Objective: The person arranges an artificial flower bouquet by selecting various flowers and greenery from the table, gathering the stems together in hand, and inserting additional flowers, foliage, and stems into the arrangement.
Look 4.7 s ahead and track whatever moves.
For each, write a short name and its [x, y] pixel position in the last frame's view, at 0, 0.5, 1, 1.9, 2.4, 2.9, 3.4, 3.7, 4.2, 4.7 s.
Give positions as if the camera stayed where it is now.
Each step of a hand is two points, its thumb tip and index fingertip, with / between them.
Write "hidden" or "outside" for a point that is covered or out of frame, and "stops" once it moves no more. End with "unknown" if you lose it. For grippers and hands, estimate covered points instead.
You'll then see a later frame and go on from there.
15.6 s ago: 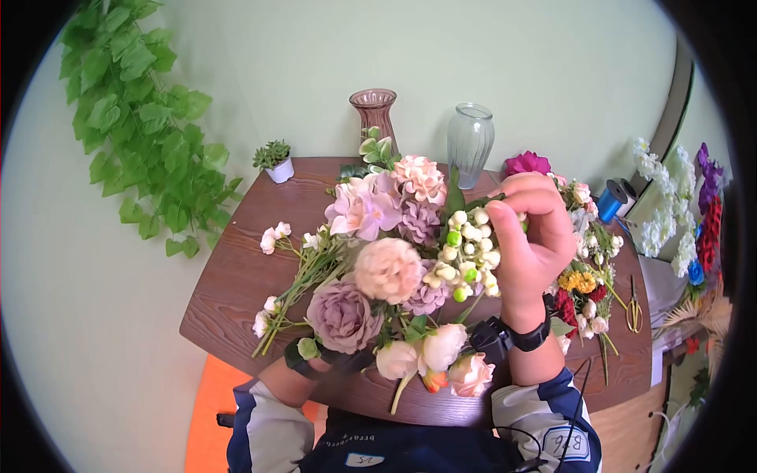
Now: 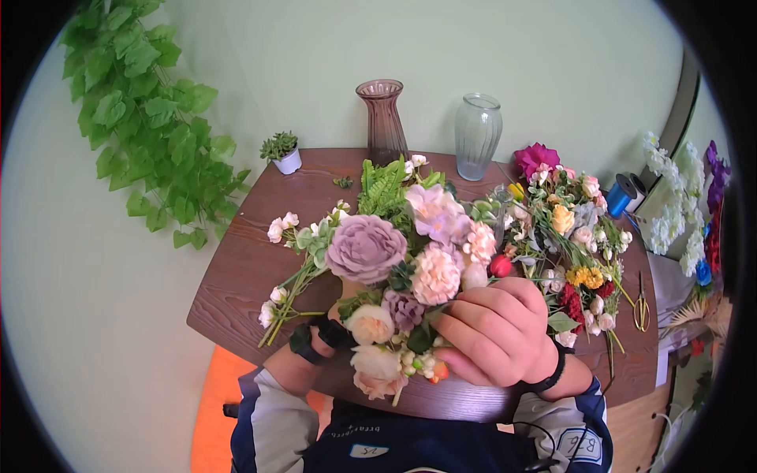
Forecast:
bouquet of pink and purple flowers with white berries: hidden hidden hidden [306, 239] [316, 240] [306, 228] [309, 189] [321, 193] [334, 252] [367, 268]
right hand: [444, 342]/[446, 318] [459, 348]/[452, 297] [465, 284]/[468, 268] [428, 327]/[428, 322] [433, 300]/[421, 292] [417, 322]/[393, 311] [422, 307]/[416, 303] [429, 304]/[420, 296] [431, 292]/[425, 281] [540, 284]/[542, 256]

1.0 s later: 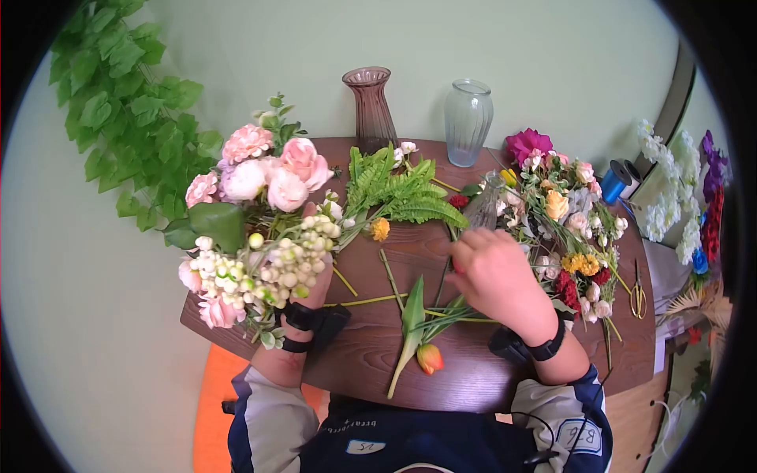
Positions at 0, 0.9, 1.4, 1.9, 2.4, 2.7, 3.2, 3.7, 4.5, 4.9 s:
bouquet of pink and purple flowers with white berries: hidden [296, 231] [305, 232] [294, 220] [295, 180] [308, 184] [323, 244] [357, 258] [372, 263] [374, 266]
long-stemmed pale pink peony sprig: [600, 307] [600, 307] [600, 307] [600, 307] [600, 307] [600, 307] [600, 307] [598, 305] [595, 303] [625, 259]
right hand: [458, 273]/[460, 256] [422, 318]/[421, 312] [425, 289]/[413, 281] [409, 313]/[385, 301] [414, 297]/[408, 293] [421, 294]/[412, 286] [423, 282]/[416, 271] [535, 273]/[536, 243] [607, 296]/[606, 285] [633, 260]/[632, 246]

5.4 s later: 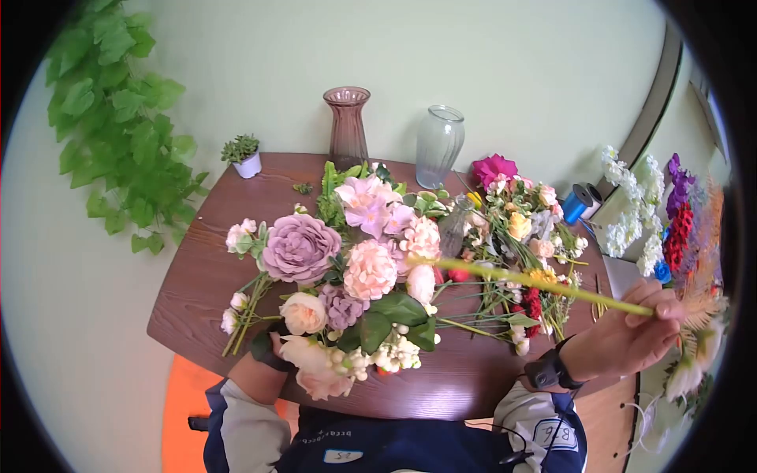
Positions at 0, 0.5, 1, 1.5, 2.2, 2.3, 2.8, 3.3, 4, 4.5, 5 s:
bouquet of pink and purple flowers with white berries: [352, 281] [355, 273] [370, 275] [365, 269] [377, 276] [380, 278] [397, 291] [397, 290] [381, 280] [380, 276] [370, 280]
long-stemmed pale pink peony sprig: [674, 337] [657, 290] [552, 338] [483, 335] [452, 315] [456, 309] [466, 276] [446, 291] [461, 302] [434, 288] [435, 302]
left hand: [381, 266]/[380, 243] [367, 262]/[365, 238] [366, 268]/[363, 240] [370, 271]/[369, 240] [376, 282]/[376, 245] [379, 284]/[379, 247] [385, 295]/[387, 255] [380, 290]/[380, 257] [365, 284]/[360, 247] [364, 284]/[360, 251] [368, 283]/[363, 258]
right hand: [675, 330]/[660, 309] [645, 286]/[619, 276] [513, 294]/[520, 285] [466, 288]/[464, 269] [454, 276]/[449, 251] [456, 270]/[452, 247] [451, 261]/[454, 239] [444, 271]/[450, 240] [449, 282]/[457, 251] [449, 290]/[442, 278] [453, 291]/[438, 298]

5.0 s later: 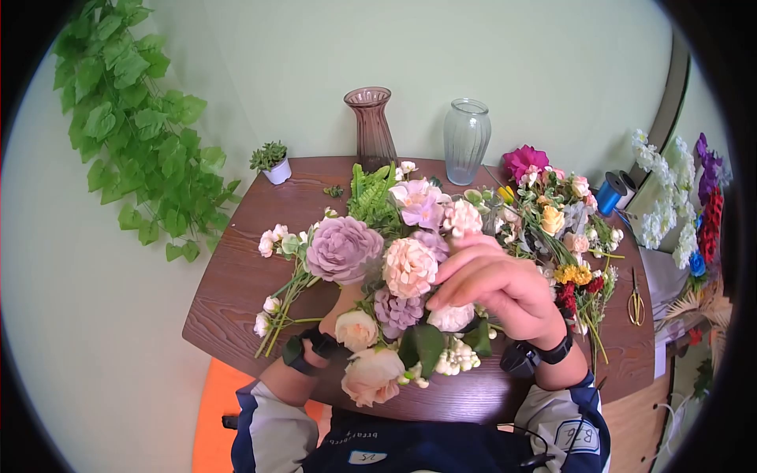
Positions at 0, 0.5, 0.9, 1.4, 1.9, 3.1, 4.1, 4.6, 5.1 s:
bouquet of pink and purple flowers with white berries: [400, 281] [400, 283] [348, 272] [339, 274] [396, 322] [273, 235] [279, 242] [282, 226] [289, 219]
long-stemmed pale pink peony sprig: [452, 307] [448, 288] [358, 272] [338, 277] [412, 354] [241, 217] hidden hidden hidden
left hand: [398, 285]/[392, 260] [401, 281]/[396, 263] [395, 267]/[388, 254] [391, 262]/[384, 257] [386, 261]/[380, 265] [354, 249]/[355, 271] [348, 242]/[352, 269] [360, 245]/[365, 264] [357, 247]/[369, 282]
right hand: [472, 296]/[456, 303] [523, 247]/[516, 244] [511, 239]/[500, 243] [426, 280]/[417, 264] [431, 330]/[423, 306] [381, 320]/[380, 297] [382, 301]/[396, 313] [384, 297]/[389, 313] [385, 299]/[386, 311]

